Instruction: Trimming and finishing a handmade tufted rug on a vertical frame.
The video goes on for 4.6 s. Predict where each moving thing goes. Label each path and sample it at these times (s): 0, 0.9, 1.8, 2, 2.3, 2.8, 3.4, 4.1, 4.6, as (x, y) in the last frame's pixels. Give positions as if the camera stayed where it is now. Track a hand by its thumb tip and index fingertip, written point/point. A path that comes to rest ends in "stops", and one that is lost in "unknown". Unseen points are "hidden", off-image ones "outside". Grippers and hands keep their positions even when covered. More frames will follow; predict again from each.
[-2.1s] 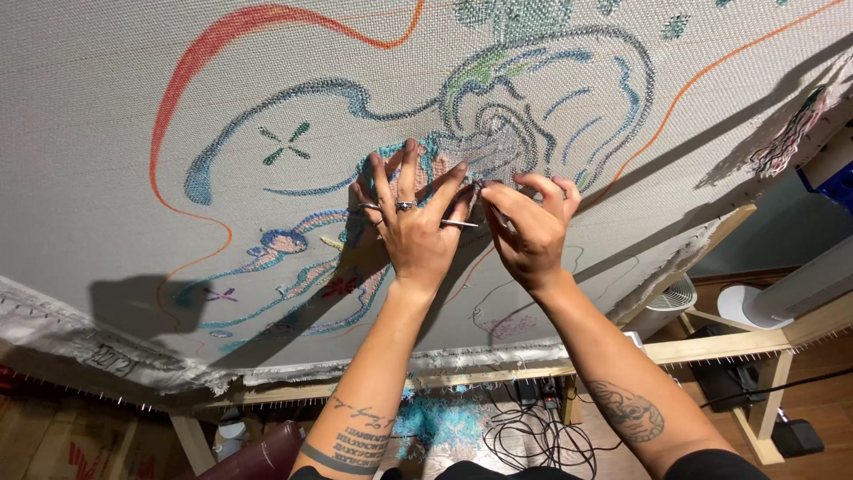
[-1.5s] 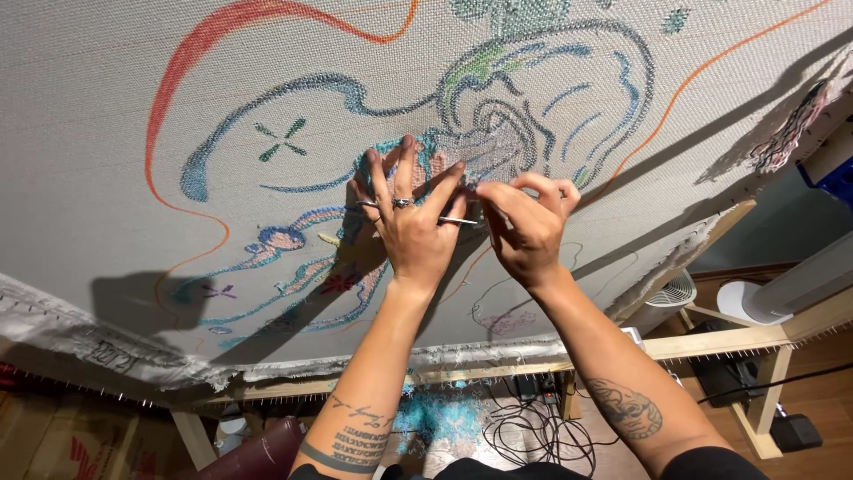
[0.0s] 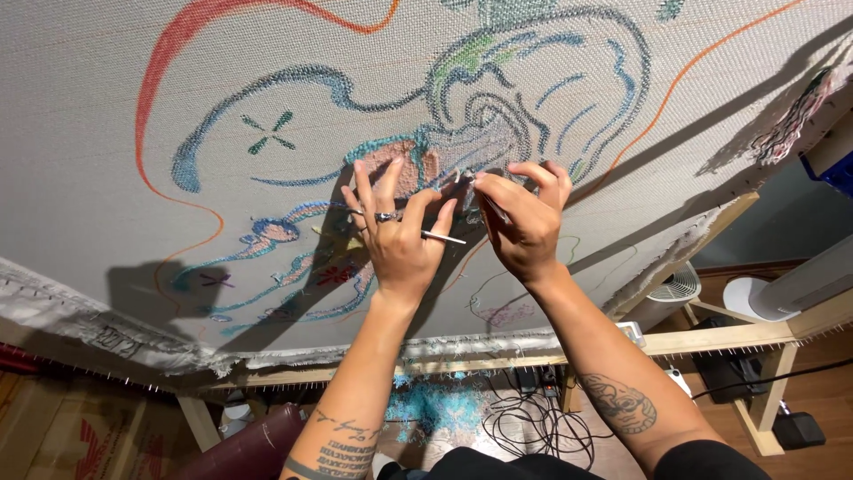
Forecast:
thin metal tweezers: (492, 201) (496, 208) (493, 202) (495, 218) (493, 201) (491, 202) (490, 203) (483, 203) (480, 206)
left hand: (455, 199)/(438, 196) (464, 228)/(436, 221) (454, 210)/(436, 209) (452, 211)/(435, 205) stops

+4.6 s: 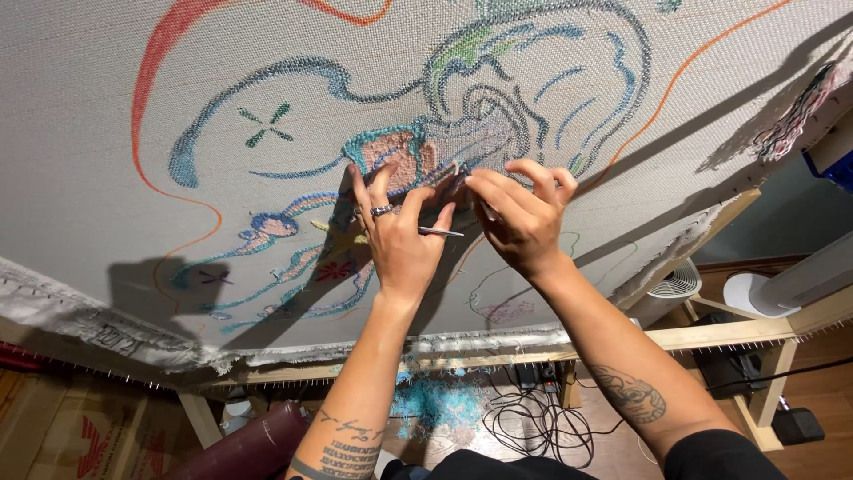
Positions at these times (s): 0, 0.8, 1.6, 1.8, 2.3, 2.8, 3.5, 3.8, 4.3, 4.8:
small silver scissors: (417, 227) (417, 227) (419, 226) (419, 225) (433, 204) (440, 211) (439, 211) (445, 207) (436, 213) (452, 199)
thin metal tweezers: (480, 199) (471, 222) (477, 202) (476, 207) (507, 210) (517, 206) (529, 204) stops
left hand: (454, 205)/(432, 196) (454, 203)/(432, 195) (459, 202)/(437, 193) (458, 200)/(436, 191) (466, 172)/(459, 165) (467, 173)/(460, 172) (473, 173)/(456, 170) (456, 164)/(450, 164) (463, 171)/(447, 169) (450, 156)/(447, 162)
right hand: (472, 186)/(463, 178) (465, 208)/(452, 207) (469, 185)/(460, 181) (470, 191)/(459, 188) (486, 197)/(483, 189) (498, 195)/(493, 184) (510, 193)/(509, 182) (498, 192)/(497, 183) (494, 190)/(495, 178) (501, 185)/(503, 172)

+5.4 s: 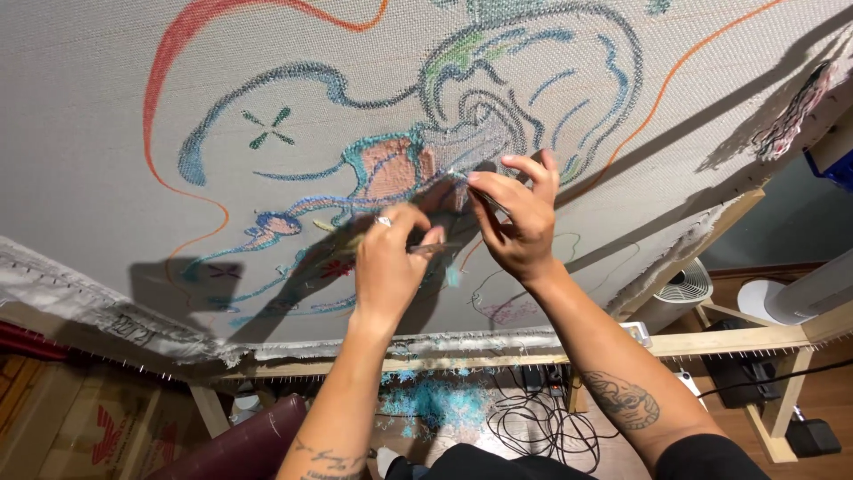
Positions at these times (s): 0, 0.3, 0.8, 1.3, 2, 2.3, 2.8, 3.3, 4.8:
small silver scissors: (424, 248) (439, 304) (411, 346) (415, 371) (396, 337) (379, 329) (417, 248) (427, 207) (427, 219)
thin metal tweezers: (489, 197) (479, 196) (479, 200) (472, 199) (476, 198) (484, 214) (488, 209) (502, 205) (483, 201)
left hand: (442, 235)/(428, 232) (442, 306)/(445, 305) (411, 348)/(422, 344) (401, 358)/(423, 339) (419, 346)/(432, 339) (394, 299)/(415, 288) (443, 212)/(434, 189) (449, 170)/(449, 166) (453, 192)/(452, 155)
right hand: (468, 190)/(467, 178) (458, 184)/(453, 174) (464, 203)/(463, 190) (462, 202)/(452, 186) (465, 200)/(455, 186) (465, 208)/(460, 203) (470, 202)/(465, 197) (485, 200)/(486, 193) (469, 188)/(462, 180)

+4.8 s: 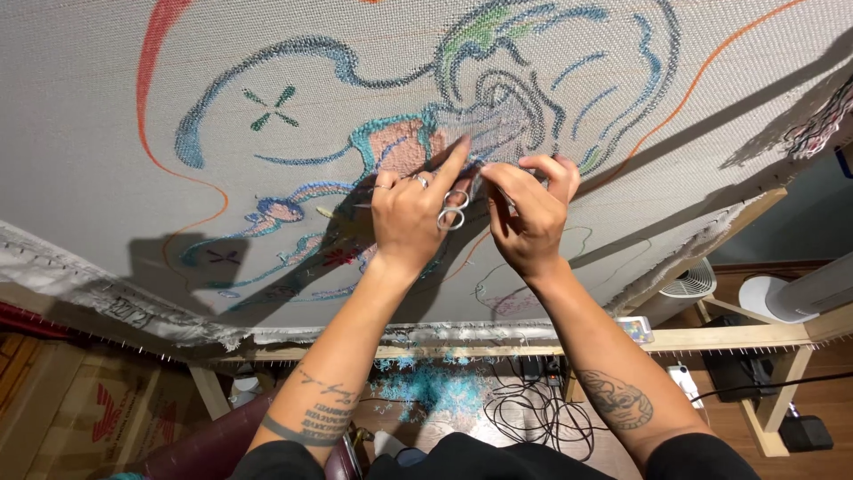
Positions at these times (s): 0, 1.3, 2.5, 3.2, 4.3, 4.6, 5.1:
thin metal tweezers: (500, 192) (499, 197) (492, 188) (491, 188) (486, 209) (495, 195) (488, 207)
right hand: (485, 178)/(478, 169) (478, 185)/(478, 169) (475, 176)/(473, 162) (474, 179)/(471, 164) (465, 197)/(468, 186) (475, 179)/(477, 167) (464, 200)/(469, 184)

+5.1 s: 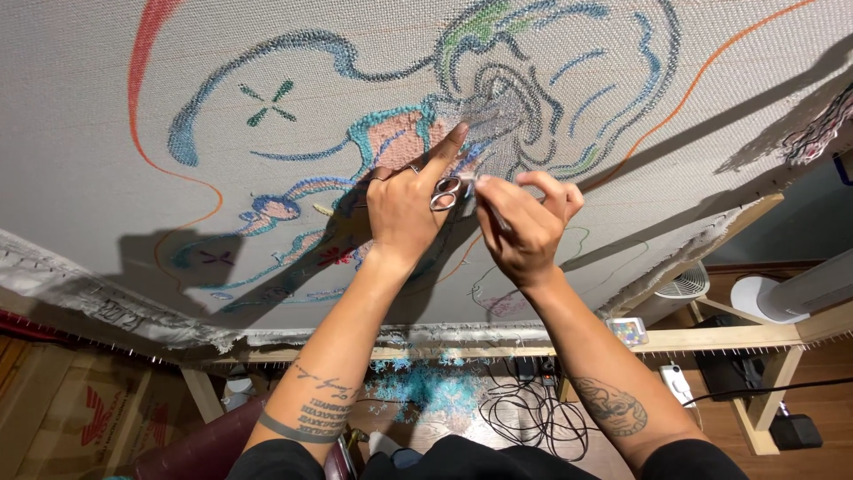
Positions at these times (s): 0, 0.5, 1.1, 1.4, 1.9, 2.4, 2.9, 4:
right hand: (467, 198)/(472, 183) (474, 180)/(474, 168) (475, 181)/(475, 168) (467, 204)/(467, 194) (476, 180)/(476, 169) stops

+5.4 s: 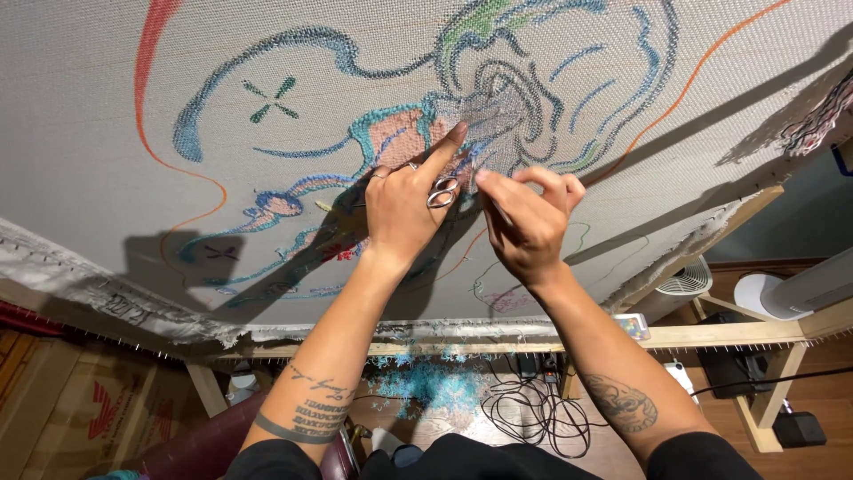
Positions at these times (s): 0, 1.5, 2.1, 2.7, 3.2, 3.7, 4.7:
right hand: (476, 186)/(472, 178) (474, 184)/(469, 174) (479, 171)/(472, 158) (474, 169)/(470, 157) (473, 179)/(468, 165) (473, 177)/(466, 166) (480, 183)/(474, 169)

